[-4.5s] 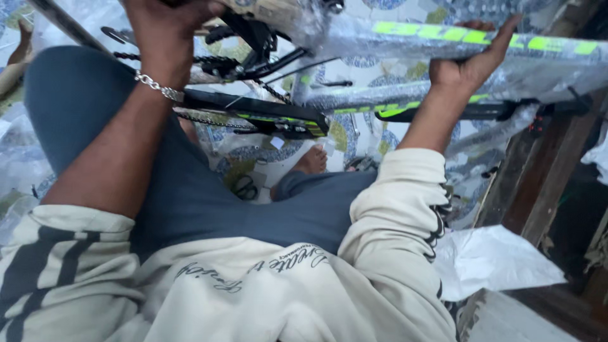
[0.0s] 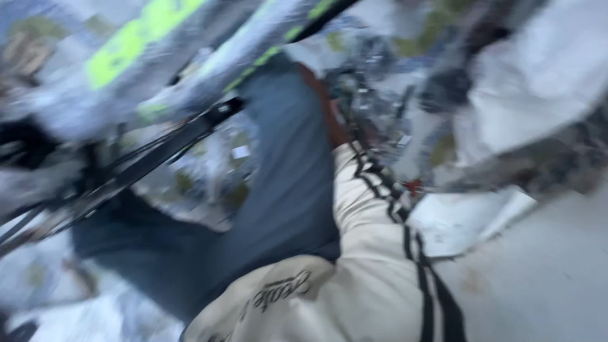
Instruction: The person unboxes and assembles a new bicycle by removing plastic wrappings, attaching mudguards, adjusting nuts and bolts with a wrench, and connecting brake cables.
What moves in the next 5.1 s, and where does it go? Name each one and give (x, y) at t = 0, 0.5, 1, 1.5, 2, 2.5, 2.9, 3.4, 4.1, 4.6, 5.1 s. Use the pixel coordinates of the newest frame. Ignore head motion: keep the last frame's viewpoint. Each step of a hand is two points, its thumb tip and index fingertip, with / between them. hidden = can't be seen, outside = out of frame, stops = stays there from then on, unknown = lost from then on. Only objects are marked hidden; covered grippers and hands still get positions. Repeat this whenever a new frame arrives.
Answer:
wrapped bicycle frame with green lettering: (85, 109) (196, 84) (129, 83) (109, 73) (126, 57) (158, 37) (154, 36) (143, 37) (151, 37) (149, 38) (168, 22)
silver wrench: hidden hidden (353, 107) (306, 143) (207, 99) (203, 95) (217, 91) (209, 103) (209, 104) (213, 101) (246, 161)
right hand: (306, 83)/(309, 75) (319, 78)/(321, 73) (359, 76)/(359, 73) (291, 99)/(284, 106) (183, 10)/(187, 30) outside outside (153, 7)/(166, 13) (152, 7)/(169, 14) (151, 1)/(168, 7) (222, 76)/(216, 106)

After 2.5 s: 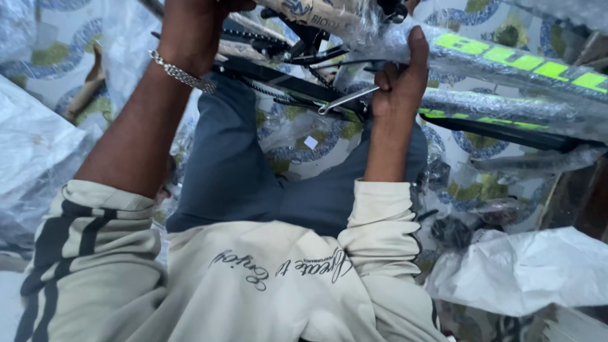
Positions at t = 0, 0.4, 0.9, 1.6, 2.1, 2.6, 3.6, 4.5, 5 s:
wrapped bicycle frame with green lettering: (380, 49) (377, 47) (375, 41) (380, 46) (383, 46) (392, 50) (395, 53) stops
silver wrench: (356, 96) (362, 102) (355, 103) (361, 104) (364, 105) (335, 154) (262, 118) (269, 120) (269, 129)
right hand: (421, 37)/(412, 33) (411, 41)/(406, 45) (405, 39)/(399, 46) (413, 40)/(405, 49) (417, 38)/(408, 46) (390, 100)/(361, 109) (273, 82)/(269, 77) (276, 76)/(267, 81) (272, 94)/(269, 95)

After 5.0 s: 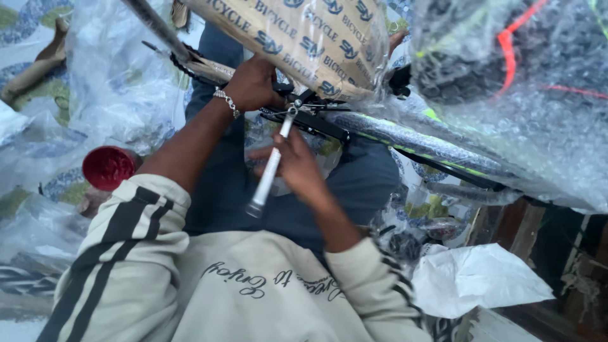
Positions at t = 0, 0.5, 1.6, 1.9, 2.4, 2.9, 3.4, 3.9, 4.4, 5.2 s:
wrapped bicycle frame with green lettering: (385, 103) (379, 101) (363, 100) (364, 98) (358, 99) (349, 97) (347, 97) (355, 100) (351, 99) (340, 93)
silver wrench: (273, 161) (254, 132) (283, 153) (312, 139) (296, 122) (289, 115) (300, 125) (302, 126) (295, 123) (312, 125)
left hand: (284, 105)/(279, 74) (279, 99)/(271, 78) (274, 106)/(269, 75) (275, 104)/(271, 73) (275, 105)/(262, 82) (272, 105)/(268, 75) (268, 109)/(261, 76) (274, 114)/(270, 73) (272, 110)/(269, 77) (268, 110)/(259, 81)
right hand: (279, 131)/(274, 130) (267, 113)/(264, 105) (280, 124)/(280, 114) (290, 124)/(302, 108) (289, 108)/(297, 96) (281, 104)/(293, 89) (304, 119)/(302, 99) (298, 122)/(305, 99) (283, 112)/(292, 94) (301, 116)/(300, 99)

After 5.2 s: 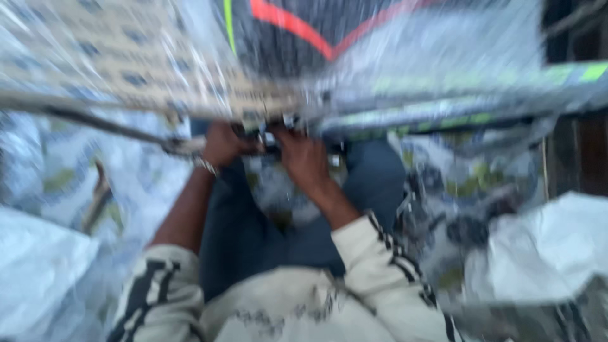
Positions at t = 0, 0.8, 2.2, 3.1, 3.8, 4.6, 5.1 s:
wrapped bicycle frame with green lettering: (318, 103) (324, 87) (319, 98) stops
silver wrench: (295, 144) (300, 126) (325, 123) (315, 127) (306, 125) (308, 132) (304, 130)
left hand: (261, 148)/(245, 128) (255, 131)/(244, 91) (250, 142)/(239, 110) (252, 142)/(242, 112) stops
right hand: (282, 141)/(272, 129) (289, 126)/(278, 114) (310, 114)/(311, 113) (300, 123)/(298, 120) (294, 120)/(298, 121) (287, 121)/(290, 116) (295, 130)/(293, 119)

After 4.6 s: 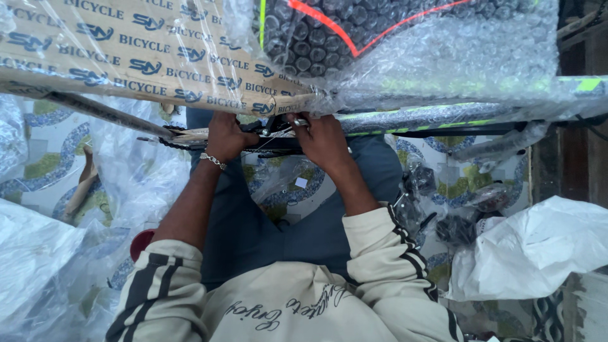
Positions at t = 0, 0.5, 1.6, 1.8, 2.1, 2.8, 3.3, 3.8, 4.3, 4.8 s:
wrapped bicycle frame with green lettering: (321, 100) (323, 100) (326, 90) (328, 96) (327, 94) (327, 95) (325, 101) (319, 102) (316, 107) (300, 117)
silver wrench: (313, 130) (309, 128) (305, 114) (311, 119) (307, 120) (314, 122) (308, 127) (295, 156) (298, 179) (267, 188)
black brake cable: hidden hidden hidden hidden hidden hidden hidden (305, 122) (316, 136) (301, 141)
left hand: (255, 138)/(248, 107) (257, 139)/(248, 108) (256, 132)/(245, 93) (256, 136)/(245, 96) (254, 137)/(245, 100) (255, 136)/(245, 101) (254, 138)/(247, 109) (251, 140)/(241, 112) (247, 143)/(239, 124) (238, 142)/(228, 116)
right hand: (294, 119)/(296, 114) (300, 127)/(298, 116) (297, 112)/(296, 98) (298, 117)/(297, 102) (296, 115)/(295, 104) (298, 119)/(297, 106) (294, 122)/(295, 113) (279, 150)/(280, 148) (282, 175)/(283, 176) (262, 177)/(261, 182)

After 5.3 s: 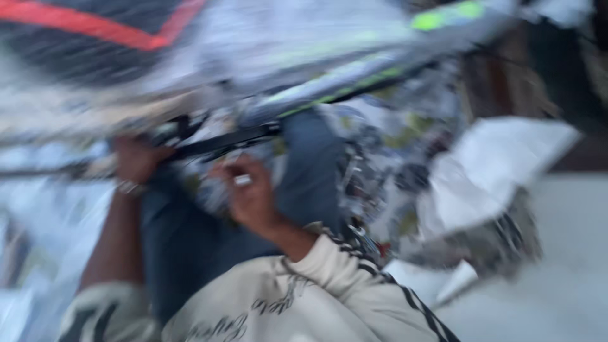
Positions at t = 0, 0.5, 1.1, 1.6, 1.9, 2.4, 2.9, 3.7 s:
wrapped bicycle frame with green lettering: (233, 100) (237, 93) (231, 100) (224, 96) (215, 99) (238, 93) (242, 93) (245, 96)
silver wrench: (241, 185) (250, 180) (229, 190) (213, 140) (218, 157) (269, 107) (262, 109) (233, 140)
black brake cable: (238, 128) (249, 117) (243, 119) (220, 117) (210, 145) (287, 101) (278, 107) (283, 103)
left hand: (183, 148)/(161, 124) (182, 147)/(162, 124) (182, 151)/(167, 129) (172, 149)/(158, 129) (176, 142)/(161, 122) (183, 147)/(167, 126) (184, 146)/(167, 127) (184, 152)/(171, 143)
right hand: (223, 173)/(224, 171) (228, 156)/(231, 152) (209, 165)/(204, 167) (191, 137)/(188, 139) (196, 158)/(198, 152) (259, 96)/(261, 91) (254, 103)/(254, 96) (216, 130)/(221, 120)

